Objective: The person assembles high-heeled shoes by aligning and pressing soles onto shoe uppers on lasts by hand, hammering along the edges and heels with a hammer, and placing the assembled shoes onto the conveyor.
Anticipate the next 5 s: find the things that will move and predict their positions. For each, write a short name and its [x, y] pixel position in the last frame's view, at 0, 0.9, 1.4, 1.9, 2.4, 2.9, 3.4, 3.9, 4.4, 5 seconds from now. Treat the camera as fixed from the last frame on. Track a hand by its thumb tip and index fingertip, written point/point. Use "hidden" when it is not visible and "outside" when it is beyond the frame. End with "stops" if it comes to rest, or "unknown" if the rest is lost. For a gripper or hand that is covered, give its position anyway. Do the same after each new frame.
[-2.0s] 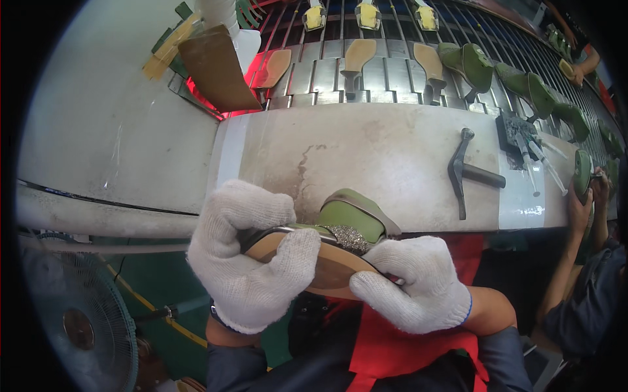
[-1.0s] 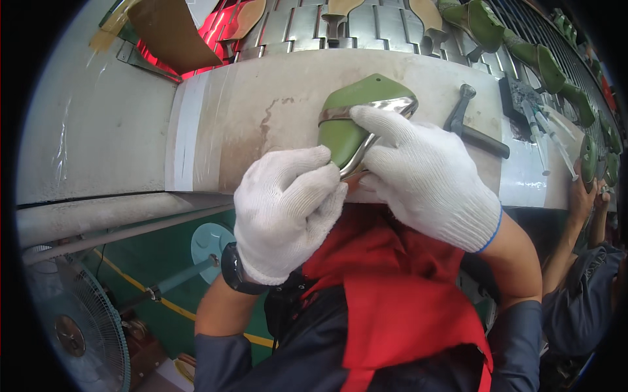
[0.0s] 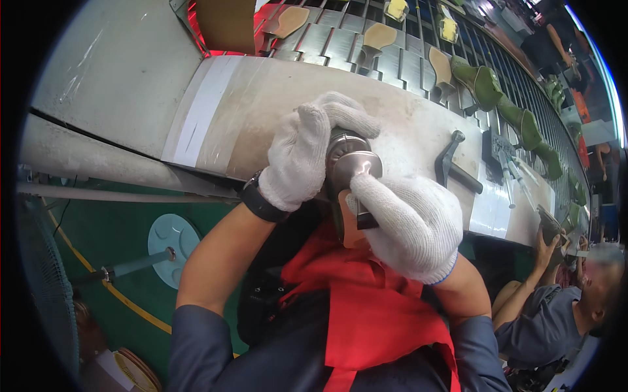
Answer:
green shoe last with silver-strapped upper: [343, 157] [340, 136] [356, 162] [346, 161] [352, 161] [351, 166] [351, 169] [344, 160] [348, 136] [351, 141]
tan high-heeled sole: [349, 214] [341, 199] [337, 170] [372, 165] [380, 160] [379, 165] [377, 166] [364, 157] [374, 145] [356, 170]
left hand: [314, 105]/[370, 128] [301, 90]/[364, 126] [341, 71]/[353, 80] [386, 77]/[395, 87] [390, 76]/[398, 86] [387, 76]/[393, 87] [386, 74]/[392, 81] [355, 113]/[346, 74] [350, 185]/[335, 121] [342, 176]/[343, 108]
right hand: [368, 212]/[358, 178] [363, 194]/[346, 150] [378, 115]/[369, 93] [381, 116]/[392, 98] [365, 112]/[373, 104] [364, 139]/[383, 136] [370, 130]/[383, 125] [359, 156]/[375, 130] [396, 144]/[389, 108] [372, 170]/[381, 154]

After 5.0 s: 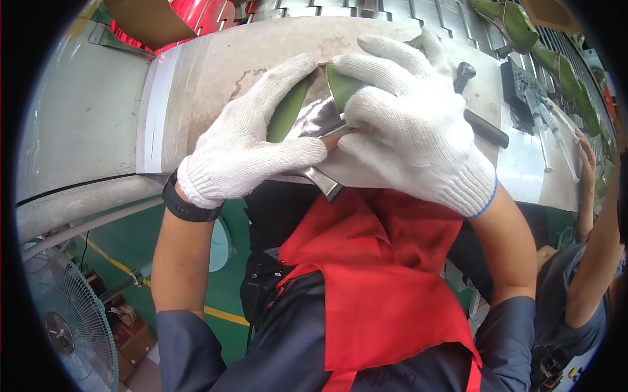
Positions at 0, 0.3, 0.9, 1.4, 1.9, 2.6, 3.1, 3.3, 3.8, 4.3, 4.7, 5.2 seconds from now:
green shoe last with silver-strapped upper: [322, 103] [323, 98] [347, 90] [372, 95] [375, 94] [380, 88] [373, 99] [334, 98] [335, 99] [322, 99] [358, 88] [164, 4]
tan high-heeled sole: [336, 139] [332, 140] [366, 119] [395, 103] [399, 99] [396, 94] [394, 100] [360, 121] [356, 121] [360, 111] [375, 97] [228, 13]
dark cobbler's hammer: [468, 116] [468, 116] [468, 116] [467, 129] [505, 104] [484, 27] [382, 172] [431, 147] [364, 183] [387, 167] [467, 37] [458, 69]
left hand: [317, 151]/[308, 62] [322, 135]/[317, 61] [343, 120]/[328, 57] [383, 106]/[385, 24] [382, 117]/[411, 35] [374, 119]/[392, 29] [369, 116]/[387, 31] [352, 99]/[362, 44] [340, 93]/[356, 57] [336, 113]/[352, 45] [373, 107]/[370, 44] [281, 11]/outside
right hand: [358, 136]/[364, 114] [359, 124]/[361, 112] [378, 116]/[366, 43] [464, 133]/[456, 97] [458, 90]/[450, 69] [447, 41]/[440, 30] [366, 148]/[375, 116] [385, 148]/[401, 107] [333, 181]/[337, 142] [356, 161]/[364, 125] [421, 46]/[416, 30] [430, 47]/[421, 47]

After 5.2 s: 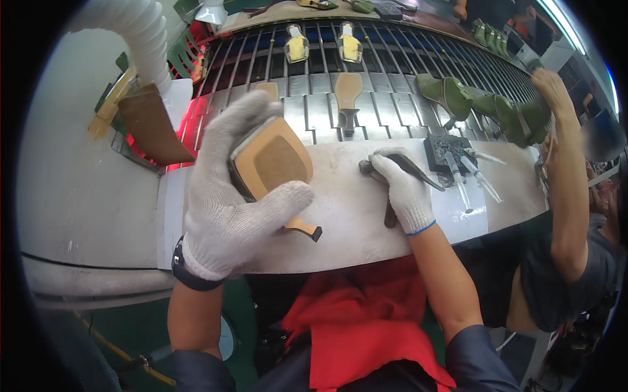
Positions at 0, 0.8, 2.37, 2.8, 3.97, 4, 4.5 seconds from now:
green shoe last with silver-strapped upper: [238, 162] [276, 228] [254, 221] [251, 221] [257, 223] [255, 223] [253, 227]
tan high-heeled sole: [278, 176] [330, 225] [277, 219] [277, 221] [283, 223] [281, 223] [275, 220]
dark cobbler's hammer: [394, 171] [408, 312] [333, 244] [340, 312] [299, 189] [298, 191] [290, 178]
left hand: [305, 180]/[273, 113] [355, 235]/[322, 162] [303, 266]/[275, 238] [295, 260]/[279, 241] [299, 262]/[281, 237] [296, 262]/[281, 238] [270, 257]/[237, 172]
right hand: [377, 157]/[372, 157] [347, 339]/[355, 282] [301, 258]/[293, 237] [307, 310]/[296, 291] [272, 197]/[265, 196] [270, 193]/[264, 191] [275, 146]/[272, 157]

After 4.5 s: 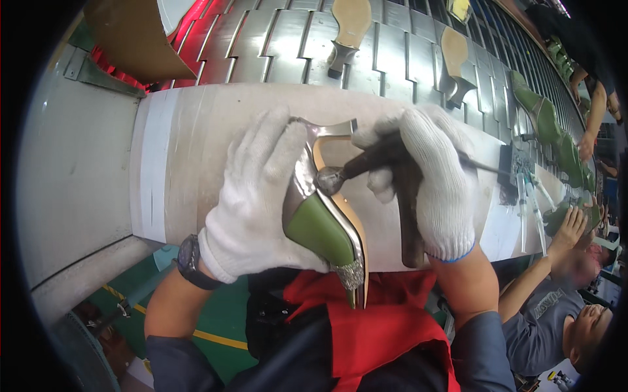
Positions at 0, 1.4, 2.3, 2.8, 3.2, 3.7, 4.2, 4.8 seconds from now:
green shoe last with silver-strapped upper: [312, 216] [332, 232] [316, 231] [273, 292] [288, 318] [282, 316] [294, 325] [312, 305]
tan high-heeled sole: [351, 214] [366, 235] [348, 235] [321, 272] [322, 297] [316, 299] [326, 306] [332, 307]
dark cobbler's hammer: [402, 167] [528, 305] [433, 322] [449, 201] stops
left hand: [320, 248]/[307, 122] [341, 269]/[382, 228] [329, 263]/[363, 224] [176, 289]/[288, 216] [208, 258]/[316, 290] [210, 257]/[303, 287] [230, 302]/[312, 288] [284, 264]/[287, 259]
right hand: [408, 113]/[386, 122] [534, 292]/[533, 267] [463, 314]/[437, 301] [363, 294]/[387, 282] [320, 335]/[317, 339] [311, 340]/[306, 341] [321, 342]/[320, 338] [326, 333]/[332, 308]

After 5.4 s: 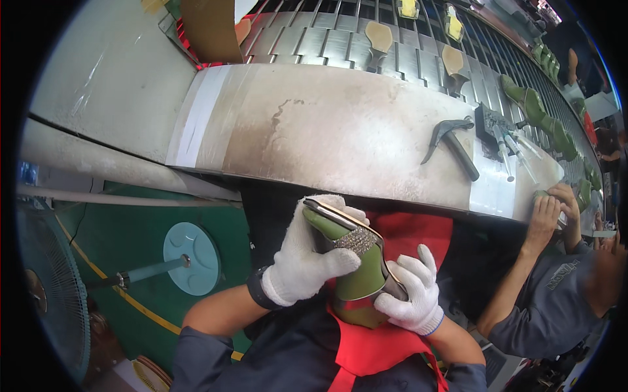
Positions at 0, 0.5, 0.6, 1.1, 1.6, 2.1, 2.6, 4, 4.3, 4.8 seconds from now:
green shoe last with silver-strapped upper: [355, 269] [332, 158] [317, 110] [293, 17] [307, 13] stops
tan high-heeled sole: [371, 240] [362, 160] [348, 111] [301, 32] [305, 31] [305, 31] [305, 31] hidden hidden hidden
green shoe last with silver-strapped upper: [453, 25] [453, 25] [453, 25] [453, 25] [453, 25] [454, 17] [416, 24] [256, 108] [250, 110] [245, 119]
tan high-heeled sole: [452, 66] [452, 66] [452, 66] [452, 66] [452, 66] [452, 66] [452, 66] [452, 66] [366, 104] [393, 145]
left hand: [355, 256]/[339, 198] [357, 239]/[350, 168] [321, 151]/[326, 115] [290, 20]/[285, 16] [361, 104]/[369, 72] [355, 105]/[364, 76] [361, 94]/[377, 49] [246, 104]/[255, 82] [231, 107]/[258, 86] [212, 108]/[249, 91]
right hand: [381, 290]/[374, 298] [356, 226]/[361, 185] [369, 189]/[378, 149] [395, 149]/[404, 132] [442, 41]/[448, 43] [448, 27]/[466, 23] [437, 26]/[429, 36] [402, 129]/[401, 111] [363, 87]/[338, 111] [388, 190]/[394, 173]

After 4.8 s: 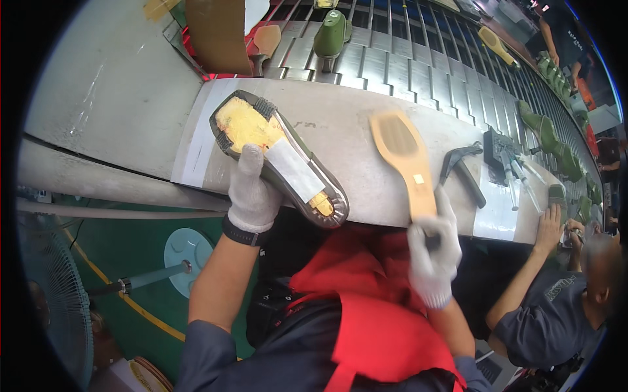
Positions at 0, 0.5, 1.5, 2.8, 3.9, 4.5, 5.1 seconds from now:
green shoe last with silver-strapped upper: [278, 157] [371, 127] [498, 216] [427, 173] [443, 251] [414, 224] [497, 215]
tan high-heeled sole: [412, 169] [423, 231] [381, 234] [433, 178] [365, 273] [283, 251] [377, 220]
left hand: [242, 145]/[278, 119] [360, 132]/[363, 81] [415, 313]/[435, 163] [443, 78]/[463, 91] [404, 265]/[363, 238] [340, 229]/[311, 210] [369, 141]/[400, 144]
right hand: [414, 229]/[421, 215] [419, 252]/[409, 238] [394, 263]/[371, 259] [470, 185]/[432, 171] [362, 306]/[366, 282] [353, 281]/[364, 278] [434, 245]/[462, 138]

